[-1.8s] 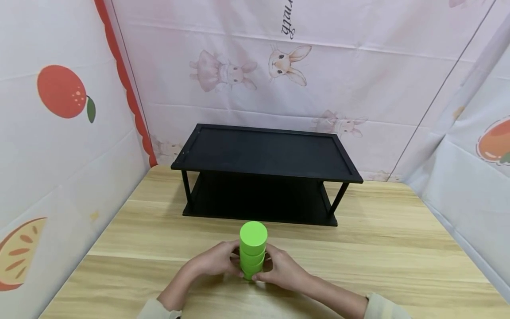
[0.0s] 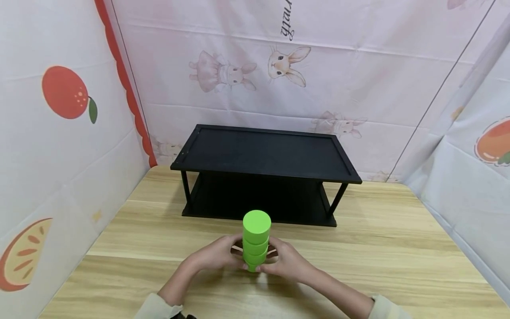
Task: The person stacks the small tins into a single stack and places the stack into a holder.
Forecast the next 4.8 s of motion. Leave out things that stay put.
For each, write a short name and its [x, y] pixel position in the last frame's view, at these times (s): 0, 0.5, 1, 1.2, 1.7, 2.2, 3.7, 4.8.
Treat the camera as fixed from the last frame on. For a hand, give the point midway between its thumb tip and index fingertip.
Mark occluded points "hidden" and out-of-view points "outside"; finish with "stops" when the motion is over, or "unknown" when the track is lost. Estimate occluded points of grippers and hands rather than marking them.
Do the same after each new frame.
stack of small green tins: [256, 240] [257, 237] [257, 235] [258, 234] [258, 233] [260, 231] [261, 222] [264, 217]
left hand: [249, 255] [250, 252] [250, 250] [251, 249] [252, 248] [253, 246] [253, 239] [255, 233]
right hand: [253, 256] [252, 254] [253, 253] [254, 252] [254, 252] [256, 250] [258, 242] [260, 237]

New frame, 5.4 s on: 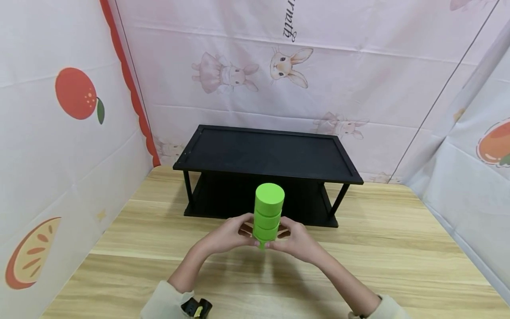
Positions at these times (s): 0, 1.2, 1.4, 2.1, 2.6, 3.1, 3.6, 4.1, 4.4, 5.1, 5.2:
stack of small green tins: [267, 214] [270, 212] [271, 212] [272, 209] [272, 207] [272, 204] [274, 201] [275, 197] [275, 197] [276, 190] [276, 189]
left hand: [258, 231] [261, 229] [262, 229] [262, 227] [263, 224] [263, 222] [264, 219] [266, 216] [266, 215] [266, 209] [266, 209]

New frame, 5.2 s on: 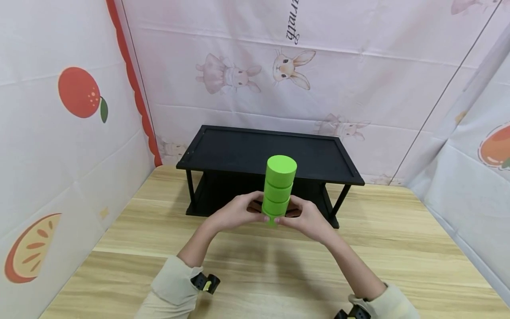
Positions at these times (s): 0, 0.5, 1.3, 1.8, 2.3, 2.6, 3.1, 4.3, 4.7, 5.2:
stack of small green tins: [278, 189] [278, 185] [278, 183] [279, 179] [276, 177] [277, 175] [277, 173] [279, 167] [279, 164] [279, 162]
left hand: [267, 208] [266, 204] [268, 202] [268, 199] [266, 196] [267, 195] [267, 192] [268, 187] [268, 184] [267, 181]
right hand: [273, 211] [272, 208] [273, 205] [274, 203] [272, 199] [272, 198] [272, 195] [274, 189] [273, 187] [273, 184]

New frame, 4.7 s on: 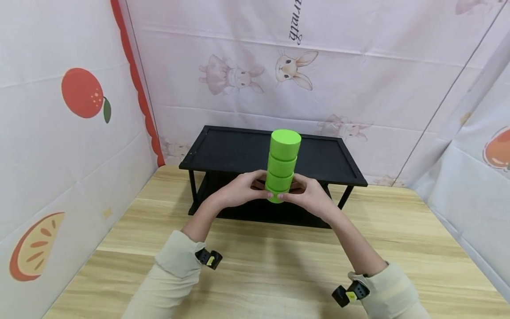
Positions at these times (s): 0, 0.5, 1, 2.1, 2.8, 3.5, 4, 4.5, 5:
stack of small green tins: [281, 165] [281, 162] [283, 159] [283, 157] [282, 156] [282, 153] [283, 150] [283, 148] [281, 143]
left hand: [270, 185] [270, 182] [271, 180] [272, 177] [271, 175] [271, 172] [272, 169] [272, 167] [270, 162]
right hand: [276, 187] [276, 185] [276, 182] [277, 179] [277, 178] [276, 175] [277, 172] [278, 171] [276, 165]

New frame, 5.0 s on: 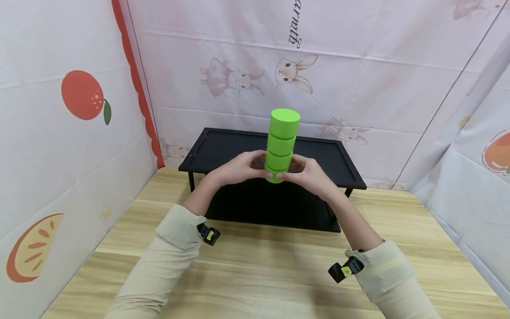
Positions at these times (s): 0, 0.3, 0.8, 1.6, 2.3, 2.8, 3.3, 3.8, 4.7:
right hand: [275, 167] [274, 166] [275, 164] [274, 160] [274, 159] stops

